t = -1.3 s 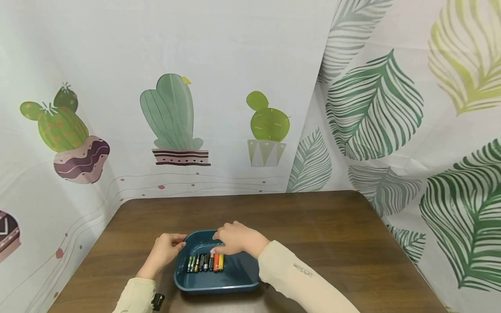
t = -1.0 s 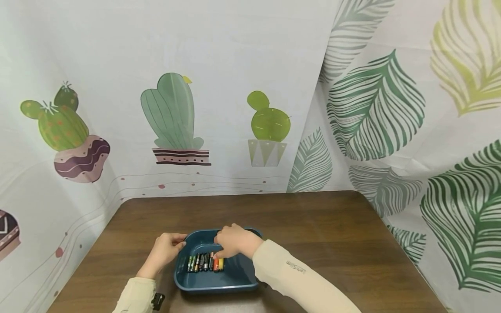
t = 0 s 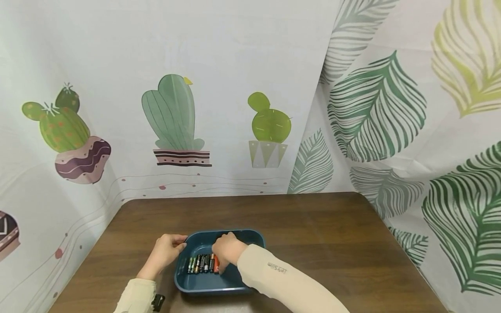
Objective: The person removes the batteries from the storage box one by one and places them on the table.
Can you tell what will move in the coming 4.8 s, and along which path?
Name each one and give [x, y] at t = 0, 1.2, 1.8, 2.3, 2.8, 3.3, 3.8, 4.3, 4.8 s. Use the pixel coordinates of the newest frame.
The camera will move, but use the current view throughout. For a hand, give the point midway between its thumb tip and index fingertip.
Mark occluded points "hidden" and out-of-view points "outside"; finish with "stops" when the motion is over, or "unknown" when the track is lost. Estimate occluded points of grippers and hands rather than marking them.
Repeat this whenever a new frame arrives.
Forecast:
yellow battery: hidden hidden [220, 248] [228, 239] [239, 237] [253, 237] [271, 239] [278, 245] [279, 254]
right hand: [220, 267] [217, 261] [217, 250] [228, 241] [240, 241] [256, 241] [274, 243] [280, 249] [281, 257]

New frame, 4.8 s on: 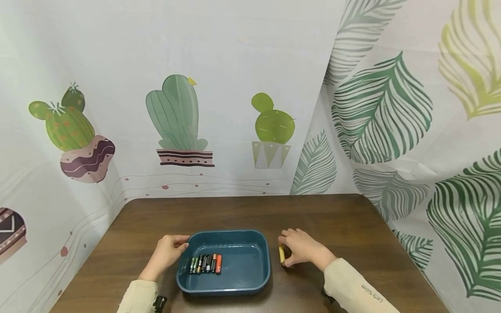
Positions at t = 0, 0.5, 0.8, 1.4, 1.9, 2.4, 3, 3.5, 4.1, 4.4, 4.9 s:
right hand: [284, 258] [282, 262] [283, 262] [283, 262] [283, 261] [281, 256] [276, 241] [257, 232] [237, 232] [227, 234] [216, 240]

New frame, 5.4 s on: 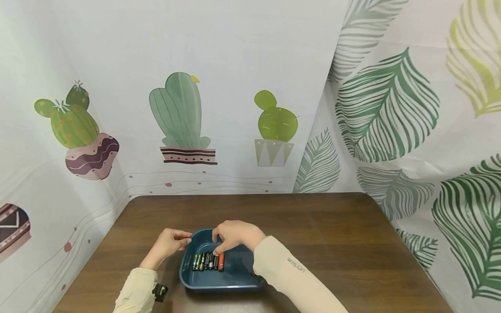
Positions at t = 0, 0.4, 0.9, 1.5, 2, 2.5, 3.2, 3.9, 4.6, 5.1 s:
orange-red battery: [221, 262] [221, 262] hidden hidden hidden hidden [228, 240] [243, 234] [269, 237] [282, 243]
right hand: [215, 249] [217, 255] [222, 264] [221, 266] [221, 265] [223, 260] [229, 245] [246, 239] [271, 240] [284, 246]

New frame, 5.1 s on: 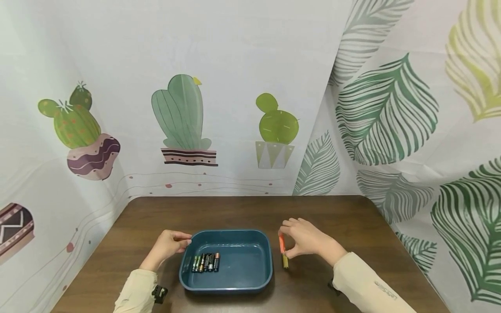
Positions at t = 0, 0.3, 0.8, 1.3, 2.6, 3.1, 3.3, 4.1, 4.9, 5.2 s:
orange-red battery: [282, 244] [288, 250] [292, 257] stops
right hand: [284, 248] [290, 254] [293, 260] [293, 261] [290, 253] [277, 235] [269, 232] [231, 233] [211, 247] [210, 251]

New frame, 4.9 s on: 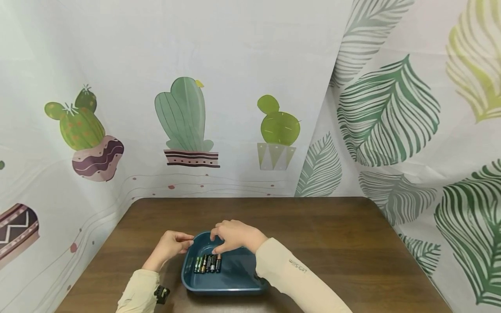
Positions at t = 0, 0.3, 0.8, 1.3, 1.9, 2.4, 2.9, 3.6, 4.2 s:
black battery with copper top: [218, 263] [218, 263] [218, 263] hidden hidden hidden [218, 254] [227, 245] [251, 235]
right hand: [213, 248] [212, 251] [215, 259] [219, 266] [219, 266] [218, 264] [217, 259] [229, 249] [253, 240]

